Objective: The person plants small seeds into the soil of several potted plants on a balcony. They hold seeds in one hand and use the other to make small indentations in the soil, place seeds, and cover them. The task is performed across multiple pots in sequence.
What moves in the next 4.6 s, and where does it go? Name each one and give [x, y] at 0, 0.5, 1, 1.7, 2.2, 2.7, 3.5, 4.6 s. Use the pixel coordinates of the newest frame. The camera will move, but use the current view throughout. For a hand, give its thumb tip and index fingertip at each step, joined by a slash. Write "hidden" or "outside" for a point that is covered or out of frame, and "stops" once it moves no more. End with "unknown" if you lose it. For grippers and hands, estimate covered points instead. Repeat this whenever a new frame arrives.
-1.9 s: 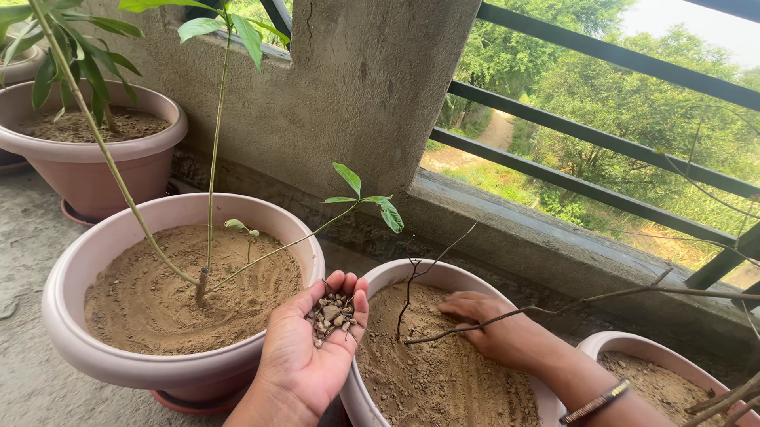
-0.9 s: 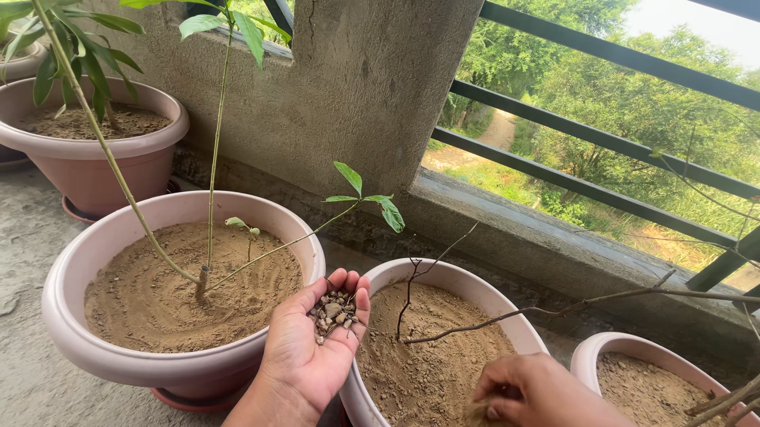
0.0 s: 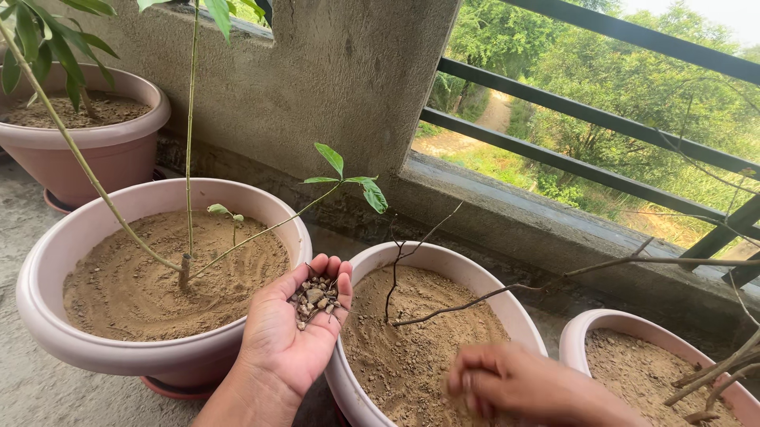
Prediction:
handful of small pebble-like seeds: [315, 298] [316, 297] [317, 301] [319, 299] [317, 300] [317, 300] [318, 300] [343, 306]
left hand: [305, 266]/[322, 263] [307, 267]/[324, 263] [308, 268]/[325, 264] [310, 269]/[328, 265] [308, 268]/[325, 264] [308, 268]/[325, 265] [310, 270]/[327, 265] [335, 273]/[351, 268]
right hand: [466, 386]/[459, 398] [438, 369]/[425, 344] [436, 372]/[437, 359] [441, 358]/[447, 327] [455, 354]/[440, 343] [448, 377]/[446, 370] [447, 383]/[456, 377] [433, 424]/outside

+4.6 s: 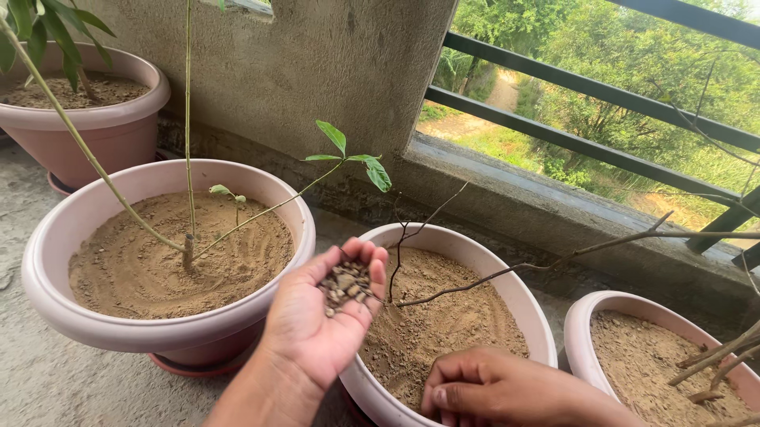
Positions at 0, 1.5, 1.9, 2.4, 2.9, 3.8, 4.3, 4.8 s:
handful of small pebble-like seeds: [346, 285] [304, 269] [309, 268] [314, 262] [317, 265] stops
left hand: [337, 252]/[353, 247] [295, 235]/[313, 233] [297, 235]/[316, 230] [303, 231]/[320, 226] [307, 233]/[324, 230] stops
right hand: [437, 400]/[433, 417] [473, 300]/[489, 326] [450, 297]/[440, 311] [460, 292]/[423, 258] [501, 389]/[506, 370] [490, 374]/[492, 370] [480, 332]/[472, 315] [481, 337]/[467, 323]

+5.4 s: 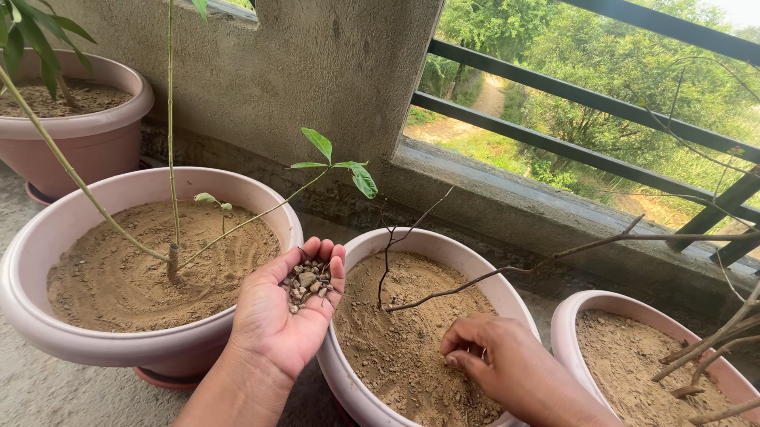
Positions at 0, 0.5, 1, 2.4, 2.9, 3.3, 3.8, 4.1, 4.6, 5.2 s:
handful of small pebble-like seeds: [308, 282] [344, 296] [409, 340] [312, 275] [315, 274] [318, 278] [323, 280] [362, 303] [400, 328] [290, 264]
left hand: [298, 250]/[314, 246] [337, 262]/[353, 257] [403, 302]/[421, 300] [301, 242]/[320, 239] [302, 242]/[321, 239] [307, 244]/[326, 241] [313, 247]/[332, 244] [355, 266]/[372, 265] [398, 295]/[412, 291] [280, 230]/[299, 227]
right hand: [450, 359]/[450, 351] [458, 352]/[452, 345] [432, 338]/[418, 303] [470, 381]/[472, 374] [469, 369]/[460, 357] [469, 363]/[471, 356] [478, 365]/[482, 364] [462, 337]/[469, 332] [462, 317]/[446, 301] [482, 317]/[461, 302]

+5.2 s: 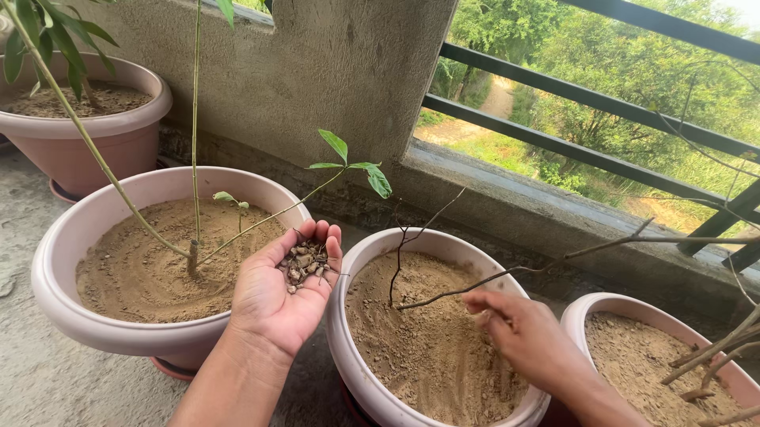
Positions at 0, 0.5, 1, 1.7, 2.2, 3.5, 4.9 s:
handful of small pebble-like seeds: [304, 263] [308, 264] [302, 267] [326, 271] [331, 275] [326, 282] [405, 218]
pink pot with a thin dark leafless twig: [437, 332] [441, 327] [443, 341] [450, 309] [448, 314] [447, 259] [460, 267]
left hand: [295, 230]/[313, 228] [299, 232]/[316, 229] [293, 236]/[310, 232] [316, 242]/[332, 238] [320, 245]/[336, 242] [313, 253]/[330, 249] [393, 191]/[407, 186]
right hand: [491, 319]/[470, 304] [471, 273]/[471, 233] [461, 256]/[473, 254] [482, 317]/[480, 294] [434, 382]/[446, 363] [421, 311]/[440, 292] [404, 344]/[416, 297]

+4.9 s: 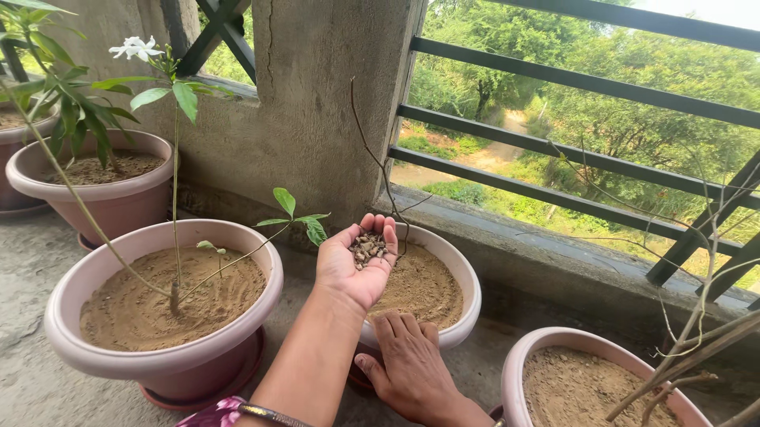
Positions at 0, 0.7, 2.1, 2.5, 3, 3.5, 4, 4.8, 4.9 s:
handful of small pebble-like seeds: [368, 248] [328, 262] [335, 263] [335, 264] [335, 263] [338, 264] stops
left hand: [357, 225]/[368, 220] [314, 240]/[328, 236] [328, 239]/[340, 236] [327, 239]/[339, 235] [327, 237]/[338, 235] [330, 239]/[342, 236] [335, 241]/[346, 237] stops
right hand: [360, 360]/[374, 319] [438, 305]/[430, 291] [432, 312]/[427, 314] [427, 298]/[427, 291] [422, 292]/[419, 288] [421, 286]/[419, 286] [450, 275]/[446, 274] [440, 292]/[436, 288] [438, 288]/[439, 286]

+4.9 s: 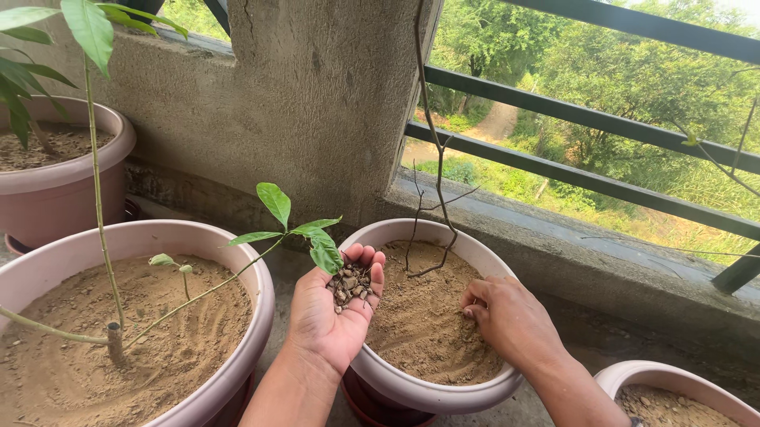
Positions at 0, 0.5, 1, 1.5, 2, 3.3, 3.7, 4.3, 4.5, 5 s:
handful of small pebble-like seeds: [350, 285] [350, 285] [350, 284] [352, 284] [353, 284] [406, 321] [428, 327] [427, 347] [421, 345] [418, 344]
left hand: [341, 255]/[357, 251] [344, 255]/[357, 251] [342, 257]/[357, 252] [342, 255]/[357, 253] [342, 256]/[357, 253] [395, 287]/[408, 280] [425, 293]/[437, 290] [424, 310]/[442, 312] [418, 306]/[438, 308] [416, 306]/[435, 309]
right hand: [469, 310]/[468, 307] [456, 305]/[462, 306] [457, 327]/[456, 323] [473, 303]/[481, 306] [486, 343]/[480, 333] [430, 311]/[408, 296] [533, 300]/[525, 286] [611, 412]/[644, 388] outside/[603, 394] outside/[640, 405]

